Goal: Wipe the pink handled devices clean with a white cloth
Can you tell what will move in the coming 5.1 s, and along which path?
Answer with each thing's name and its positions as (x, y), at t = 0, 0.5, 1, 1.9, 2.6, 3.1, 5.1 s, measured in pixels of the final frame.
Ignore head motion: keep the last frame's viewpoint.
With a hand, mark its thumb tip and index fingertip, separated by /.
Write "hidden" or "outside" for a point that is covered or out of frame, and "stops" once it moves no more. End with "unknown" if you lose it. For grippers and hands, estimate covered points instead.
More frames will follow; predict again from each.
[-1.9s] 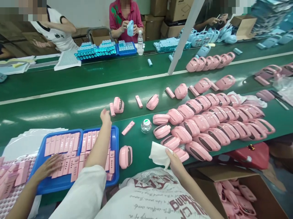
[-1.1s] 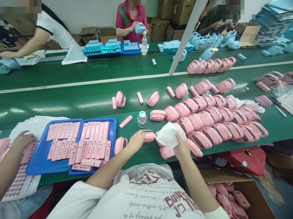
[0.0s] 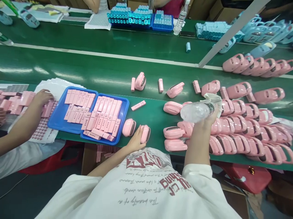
white cloth: (185, 101) (209, 104) (168, 106) (149, 131) (161, 128) (176, 122) (157, 127)
clear plastic bottle: (168, 109) (180, 112) (162, 113) stops
pink handled speaker: (145, 134) (148, 133) (150, 132) hidden (151, 140) (154, 128) (144, 131)
left hand: (145, 143)/(144, 127) (148, 140)/(150, 125) (149, 136)/(153, 124) unknown

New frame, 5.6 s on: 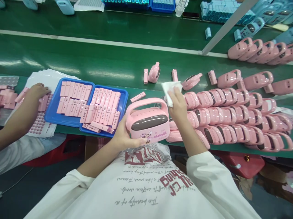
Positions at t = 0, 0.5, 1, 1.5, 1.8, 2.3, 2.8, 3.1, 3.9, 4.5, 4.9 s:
white cloth: (171, 91) (212, 92) (213, 93) (174, 95) (151, 111) (155, 105) (151, 106) (148, 108) (141, 108) (170, 126) (172, 125)
clear plastic bottle: (167, 100) (187, 99) (193, 102) (167, 101) stops
pink handled speaker: (148, 122) (137, 119) (135, 116) (133, 113) (135, 113) (137, 114) (137, 116) (134, 115) (135, 100) (126, 66) (126, 74)
left hand: (149, 141)/(146, 112) (137, 136)/(135, 110) (137, 131)/(134, 107) (138, 130)/(128, 104) (145, 129)/(132, 105) (145, 130)/(133, 107) (143, 131)/(137, 108) (139, 128)/(136, 107) (128, 95)/(139, 99) (132, 74)/(124, 69) (126, 87)/(120, 82)
right hand: (169, 100)/(169, 91) (215, 89)/(204, 84) (207, 92)/(199, 87) (175, 97)/(173, 93) (153, 119)/(147, 107) (153, 121)/(148, 109) (155, 125)/(148, 111) (150, 127)/(144, 112) (146, 116)/(139, 110) (173, 123)/(171, 129) (175, 123)/(173, 128)

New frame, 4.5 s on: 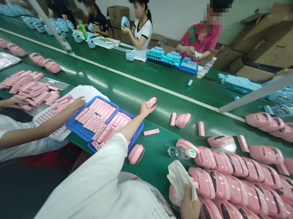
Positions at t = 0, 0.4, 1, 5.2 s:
white cloth: (180, 181) (183, 180) (170, 174) (204, 151)
clear plastic bottle: (180, 153) (180, 153) (180, 153) (189, 156)
pink handled speaker: (188, 147) (188, 147) (188, 147) (174, 140)
small pink stick microphone: hidden hidden (134, 126) (175, 119)
left hand: (154, 110)/(148, 104) (144, 119)/(141, 112) (137, 130)/(132, 127) (166, 140)/(167, 139)
right hand: (186, 181)/(180, 184) (188, 181)/(183, 183) (178, 173)/(173, 172) (206, 156)/(206, 150)

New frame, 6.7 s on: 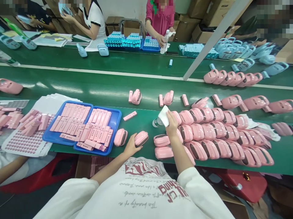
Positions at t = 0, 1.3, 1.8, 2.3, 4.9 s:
white cloth: (164, 116) (143, 130) (141, 135) hidden (150, 132)
pink handled speaker: (141, 139) (134, 134) (131, 133) (133, 139) (140, 138)
left hand: (142, 147)/(138, 134) (143, 146)/(136, 129) (138, 148)/(135, 132) (132, 151)/(134, 134) (149, 150)/(143, 129)
right hand: (167, 118)/(164, 112) (142, 147)/(138, 132) (144, 152)/(138, 140) unknown

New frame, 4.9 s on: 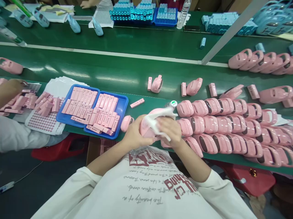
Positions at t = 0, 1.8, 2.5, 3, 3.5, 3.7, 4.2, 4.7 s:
white cloth: (159, 120) (139, 118) hidden hidden hidden (149, 124) (146, 109) (162, 115)
pink handled speaker: (149, 127) (131, 117) (125, 84) (124, 80) (130, 79) stops
small pink stick microphone: hidden hidden hidden hidden (118, 103) (120, 100) (138, 119) (144, 124)
left hand: (157, 139)/(151, 117) (124, 114)/(138, 115) (129, 87)/(122, 83) (122, 85)/(120, 83) (119, 105)/(117, 103) (121, 104)/(120, 100) (136, 125)/(141, 117) (142, 129)/(143, 119)
right hand: (160, 137)/(151, 127) (137, 136)/(130, 127) unknown

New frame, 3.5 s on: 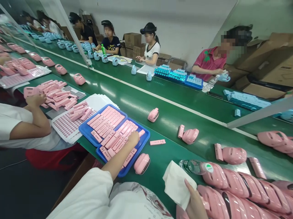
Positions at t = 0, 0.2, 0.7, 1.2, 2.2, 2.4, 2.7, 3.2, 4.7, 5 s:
white cloth: hidden (173, 177) (184, 163) (204, 181) (195, 195) (196, 198) (189, 184) (205, 203) (173, 177) (183, 210)
small pink stick microphone: (141, 134) (147, 133) (171, 172) (171, 177) (153, 188) (150, 190) (176, 200) hidden (161, 171) (167, 178)
left hand: (141, 136)/(139, 133) (147, 138)/(146, 134) (169, 179)/(175, 169) (168, 185)/(170, 169) (151, 185)/(148, 180) (151, 188)/(149, 185) (180, 177)/(183, 176) unknown

